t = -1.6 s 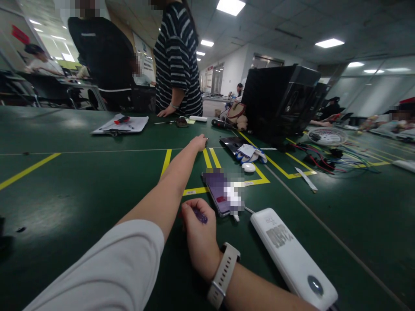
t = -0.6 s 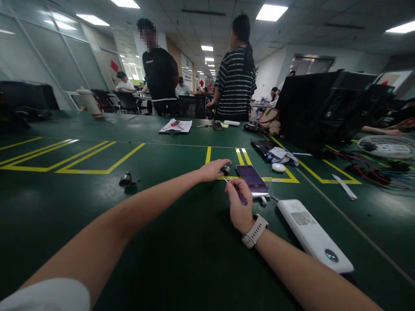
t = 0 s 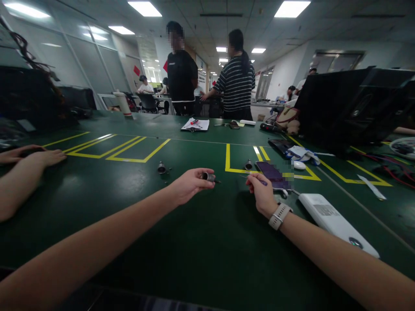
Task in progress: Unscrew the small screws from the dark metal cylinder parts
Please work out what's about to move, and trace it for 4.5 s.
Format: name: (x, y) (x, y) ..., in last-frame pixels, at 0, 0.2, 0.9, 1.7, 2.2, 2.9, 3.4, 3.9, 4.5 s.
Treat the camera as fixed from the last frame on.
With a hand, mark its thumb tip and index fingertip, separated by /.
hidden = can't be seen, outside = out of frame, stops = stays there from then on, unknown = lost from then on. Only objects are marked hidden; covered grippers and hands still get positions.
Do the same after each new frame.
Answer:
purple-handled screwdriver: (257, 180) (248, 188) (238, 203) (236, 200) (235, 203) stops
dark metal cylinder part: (209, 177) (205, 184) (208, 192) (209, 197) (209, 198) (211, 204) (210, 199) (210, 203) (212, 205)
left hand: (214, 184)/(214, 172) (213, 193)/(212, 180) (218, 197)/(211, 195) (213, 199)/(213, 200) (212, 199)/(211, 200) (214, 202)/(213, 205) (213, 202)/(213, 201) (215, 205)/(213, 206) (212, 204)/(213, 205)
right hand: (247, 176)/(248, 180) (237, 184)/(237, 187) (227, 197)/(222, 206) (228, 196)/(223, 202) (227, 199)/(221, 206) (228, 199)/(224, 208) (231, 196)/(226, 205) (229, 197)/(225, 207) (230, 198)/(226, 209)

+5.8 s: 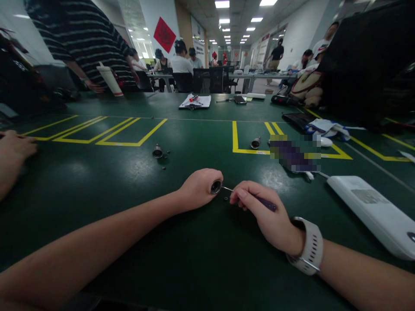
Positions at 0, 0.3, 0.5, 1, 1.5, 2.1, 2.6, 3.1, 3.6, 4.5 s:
purple-handled screwdriver: (253, 199) (251, 194) (249, 189) (250, 190) (249, 194) (249, 190) (248, 189) (249, 196) stops
right hand: (237, 191)/(231, 203) (238, 188)/(231, 199) (240, 182)/(235, 194) (239, 184)/(234, 195) (238, 188)/(231, 199) (240, 183)/(233, 193) (238, 183)/(232, 195) (236, 189)/(229, 199) (239, 185)/(232, 194) (237, 187)/(230, 197)

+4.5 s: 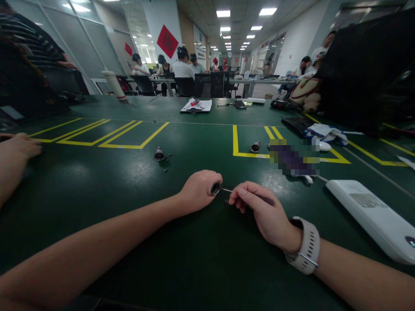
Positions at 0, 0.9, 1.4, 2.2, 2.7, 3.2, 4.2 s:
right hand: (238, 189)/(231, 199) (237, 188)/(231, 199) (239, 187)/(234, 198) (241, 190)/(234, 201) (233, 196)/(226, 203) (232, 195)/(225, 205) (238, 190)/(231, 201)

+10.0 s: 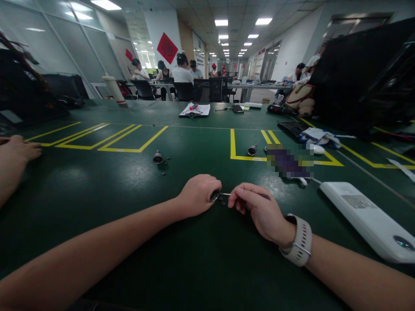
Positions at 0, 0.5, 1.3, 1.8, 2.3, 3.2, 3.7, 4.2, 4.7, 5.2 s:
purple-handled screwdriver: (247, 196) (247, 193) (252, 196) (250, 195) (251, 194) (253, 184) (258, 177) (255, 180) stops
dark metal cylinder part: (214, 195) (213, 193) (213, 191) (213, 193) (214, 195) (215, 192) (208, 179) hidden hidden hidden
left hand: (215, 194)/(216, 196) (216, 193)/(217, 195) (216, 191)/(216, 192) (217, 192)/(217, 193) (217, 196)/(217, 195) (226, 195)/(221, 193) (231, 206)/(233, 200) (227, 202)/(226, 201) (210, 201)/(208, 202) (167, 193)/(168, 195)
right hand: (235, 189)/(231, 201) (237, 187)/(233, 199) (240, 189)/(239, 202) (237, 188)/(237, 202) (239, 186)/(238, 198) (247, 177)/(247, 186) (252, 170)/(251, 177) (248, 172)/(247, 181) (247, 173)/(245, 182) (245, 175)/(243, 184)

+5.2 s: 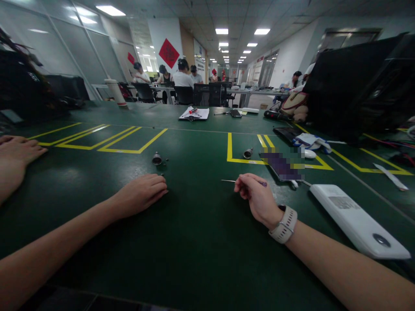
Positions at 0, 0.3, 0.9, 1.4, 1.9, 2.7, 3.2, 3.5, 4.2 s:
purple-handled screwdriver: (247, 182) (247, 183) (247, 181) (259, 175) (263, 174) (253, 186) (250, 198) (249, 196) (249, 189)
dark metal cylinder part: (248, 154) (248, 154) (248, 154) (248, 154) (245, 165) (217, 180) (217, 184) stops
left hand: (165, 192)/(166, 194) (159, 186)/(160, 187) (164, 186)/(169, 182) (243, 161)/(243, 152) (247, 166)/(247, 163) (217, 188)/(219, 179) (223, 189)/(221, 187) stops
right hand: (240, 176)/(238, 184) (238, 175)/(237, 185) (239, 174)/(237, 183) (251, 167)/(249, 169) (253, 167)/(252, 166) (246, 178)/(244, 187) (236, 187)/(232, 200) (235, 187)/(231, 199) (239, 182)/(236, 191)

